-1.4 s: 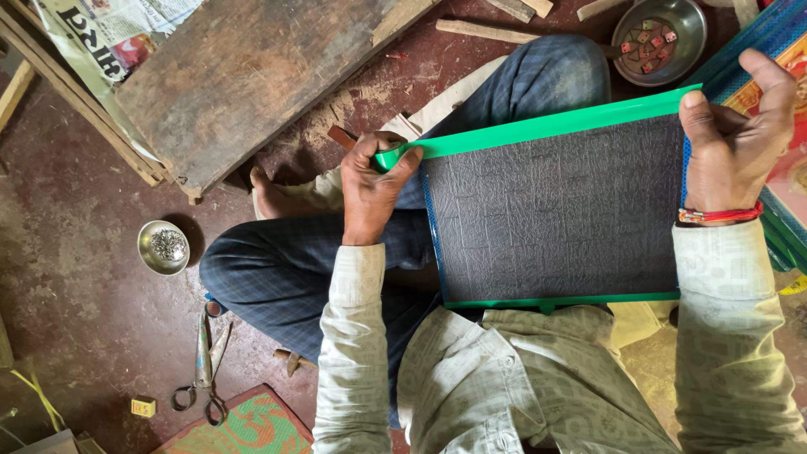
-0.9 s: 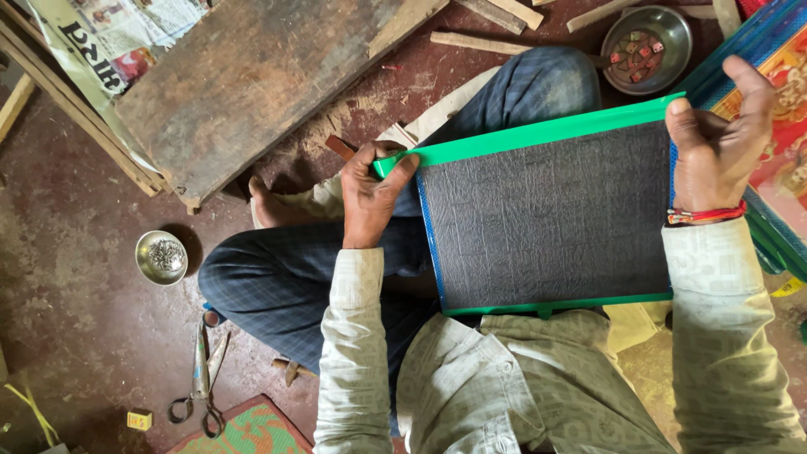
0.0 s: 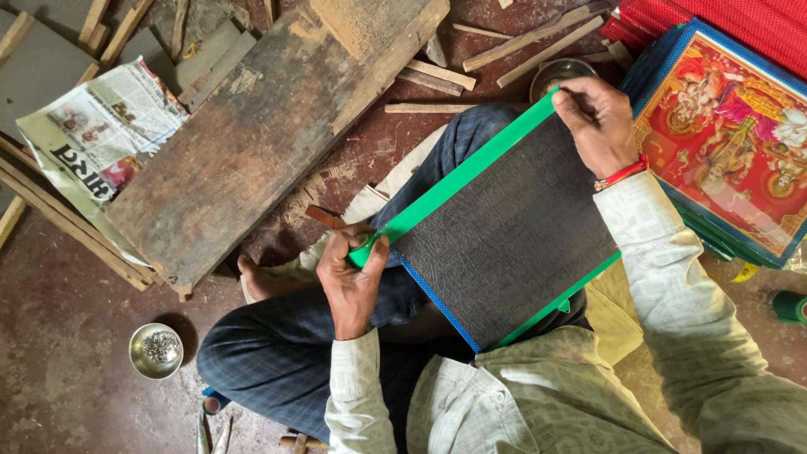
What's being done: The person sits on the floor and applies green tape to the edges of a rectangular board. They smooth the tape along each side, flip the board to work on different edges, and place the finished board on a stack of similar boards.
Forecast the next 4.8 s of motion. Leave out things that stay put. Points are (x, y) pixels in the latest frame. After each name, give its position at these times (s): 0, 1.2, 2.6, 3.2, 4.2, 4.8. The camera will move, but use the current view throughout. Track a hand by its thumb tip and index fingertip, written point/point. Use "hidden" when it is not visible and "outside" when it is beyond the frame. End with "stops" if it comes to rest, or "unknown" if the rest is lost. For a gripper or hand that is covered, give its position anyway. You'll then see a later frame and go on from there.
blue-framed picture board with dark backing: (507, 230) (495, 238) (516, 228) (531, 250) (516, 271) (534, 251)
green tape roll: (362, 252) (357, 260) (367, 251) (373, 282) (375, 291) (379, 283)
left hand: (384, 240)/(368, 244) (377, 245)/(364, 258) (390, 235)/(381, 241) (406, 273)/(373, 282) (406, 287)/(374, 298) (412, 290)/(375, 293)
right hand: (557, 96)/(555, 92) (558, 104)/(559, 104) (536, 31)/(545, 48) (567, 120)/(643, 125) (507, 172)/(550, 187) (419, 216)/(431, 207)

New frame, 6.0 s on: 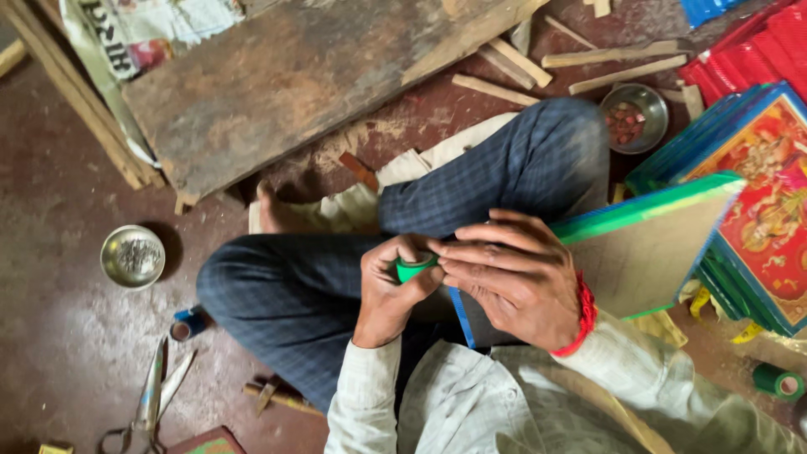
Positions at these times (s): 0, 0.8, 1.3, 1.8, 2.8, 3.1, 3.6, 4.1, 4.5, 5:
blue-framed picture board with dark backing: (603, 262) (559, 264) (559, 261) (554, 256) (552, 261) (553, 260) (553, 272) (551, 249) (560, 255) (674, 215)
green tape roll: (415, 266) (419, 204) (417, 190) (383, 182) (385, 197) (383, 198) (372, 167) (439, 105) (615, 89) (508, 242)
left hand: (439, 267)/(413, 270) (439, 205)/(428, 210) (422, 191)/(422, 183) (405, 191)/(390, 168) (372, 216)/(375, 210) (427, 205)/(420, 198) (408, 231)/(406, 221) (410, 197)/(408, 195) (430, 223)/(416, 211) (517, 263)/(505, 221)
right hand: (453, 276)/(448, 257) (674, 175)/(665, 171) (458, 191)/(430, 149) (434, 196)/(398, 157) (411, 207)/(359, 156) (409, 204)/(358, 156) (397, 172)/(364, 121) (464, 122)/(455, 57) (617, 118)/(647, 73) (534, 261)/(516, 192)

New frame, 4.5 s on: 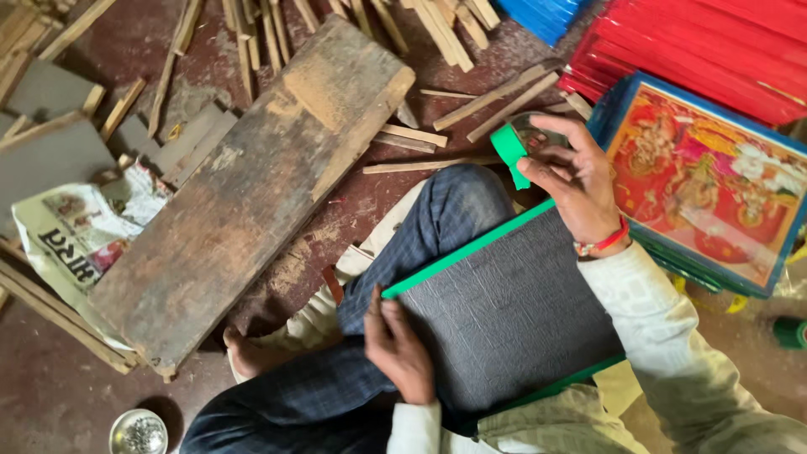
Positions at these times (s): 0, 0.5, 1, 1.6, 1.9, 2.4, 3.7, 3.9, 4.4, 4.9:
blue-framed picture board with dark backing: (511, 315) (568, 279) (568, 279) (568, 279) (526, 283) (602, 301) (698, 198) (700, 202) (706, 188) (706, 188)
green tape roll: (511, 144) (443, 325) (445, 343) (358, 304) (367, 306) (350, 285) (628, 123) (636, 121) (392, 222) (371, 291)
left hand: (391, 307)/(379, 294) (464, 340)/(443, 299) (464, 357)/(447, 337) (352, 322)/(356, 305) (370, 333)/(370, 330) (323, 309)/(344, 274) (608, 113)/(618, 109) (620, 107)/(625, 110) (377, 236)/(384, 224) (364, 311)/(367, 302)
right hand: (521, 170)/(535, 121) (473, 339)/(429, 281) (487, 340)/(443, 280) (658, 236)/(670, 213) (653, 264)/(642, 252) (693, 235)/(672, 200) outside outside outside outside

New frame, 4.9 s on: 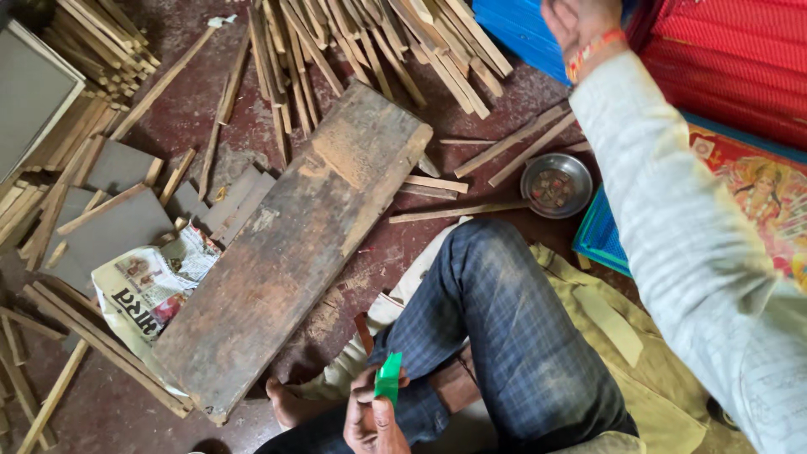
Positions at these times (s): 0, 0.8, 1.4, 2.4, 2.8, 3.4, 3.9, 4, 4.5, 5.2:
blue-framed picture board with cream backing: hidden (512, 52) (464, 285) (524, 383) (533, 385) stops
green tape roll: (387, 380) (299, 391) (322, 385) (394, 417) (399, 420) (429, 441) (439, 448) (441, 448) outside outside
left hand: (381, 402)/(385, 390) (276, 414)/(282, 391) (295, 405)/(315, 376) (371, 431)/(378, 399) (376, 432)/(387, 406) (425, 452)/(431, 420) outside/(448, 445) outside/(449, 450) (465, 444)/outside (466, 444)/outside
right hand: outside (534, 139)/(544, 108) (580, 344)/(544, 343) (463, 328)/(470, 322) (470, 323)/(473, 307) (466, 440)/(443, 387) (474, 433)/(448, 397) (478, 433)/(451, 394) (470, 439)/(442, 371) (481, 447)/(463, 382)

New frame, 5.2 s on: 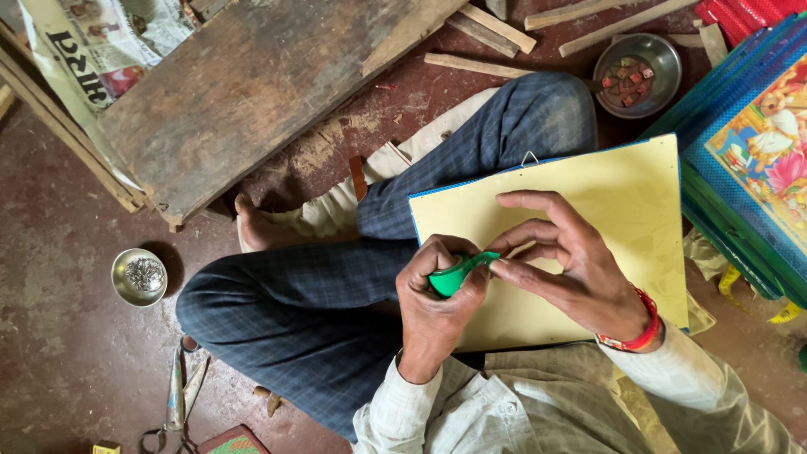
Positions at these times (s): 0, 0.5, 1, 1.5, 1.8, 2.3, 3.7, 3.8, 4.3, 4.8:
green tape roll: (448, 279) (460, 286) (468, 272) (370, 210) (385, 197) (392, 199) (384, 207) stops
left hand: (483, 267)/(450, 283) (488, 283)/(456, 291) (505, 266)/(473, 278) (402, 208)/(400, 202) (415, 196)/(408, 201) (423, 197)/(410, 201) (421, 202)/(409, 201) (418, 201)/(404, 205) (417, 200)/(390, 209) (418, 200)/(388, 208)
right hand: (503, 272)/(504, 206) (515, 273)/(516, 207) (528, 266)/(552, 168) (696, 143)/(795, 32) (684, 129)/(778, 11) (683, 129)/(747, 30) (669, 142)/(704, 103) (669, 144)/(703, 104) (678, 150)/(709, 112) (669, 144)/(704, 103)

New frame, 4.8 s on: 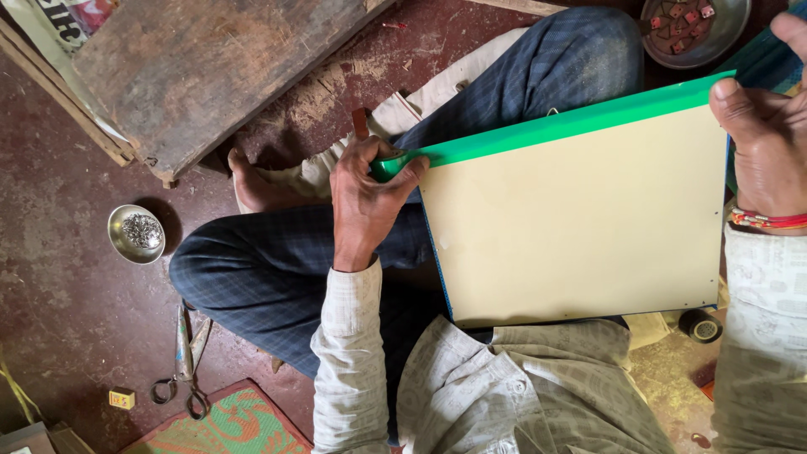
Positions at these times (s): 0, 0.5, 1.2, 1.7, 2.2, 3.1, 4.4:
blue-framed picture board with cream backing: (575, 212) (572, 214) (589, 179) (587, 185) (579, 183) (595, 172) (579, 227)
green tape roll: (386, 166) (383, 169) (390, 193) (405, 187) (397, 182) (397, 176) (377, 144)
left hand: (424, 162)/(390, 170) (421, 162)/(392, 171) (421, 187)/(400, 203) (428, 193)/(408, 201) (424, 186)/(406, 196) (424, 177)/(402, 185) (402, 152)/(378, 129)
right hand: (723, 101)/(776, 50) (720, 105)/(780, 46) outside (574, 43)/outside (506, 4)/outside outside (434, 156)/(392, 103)

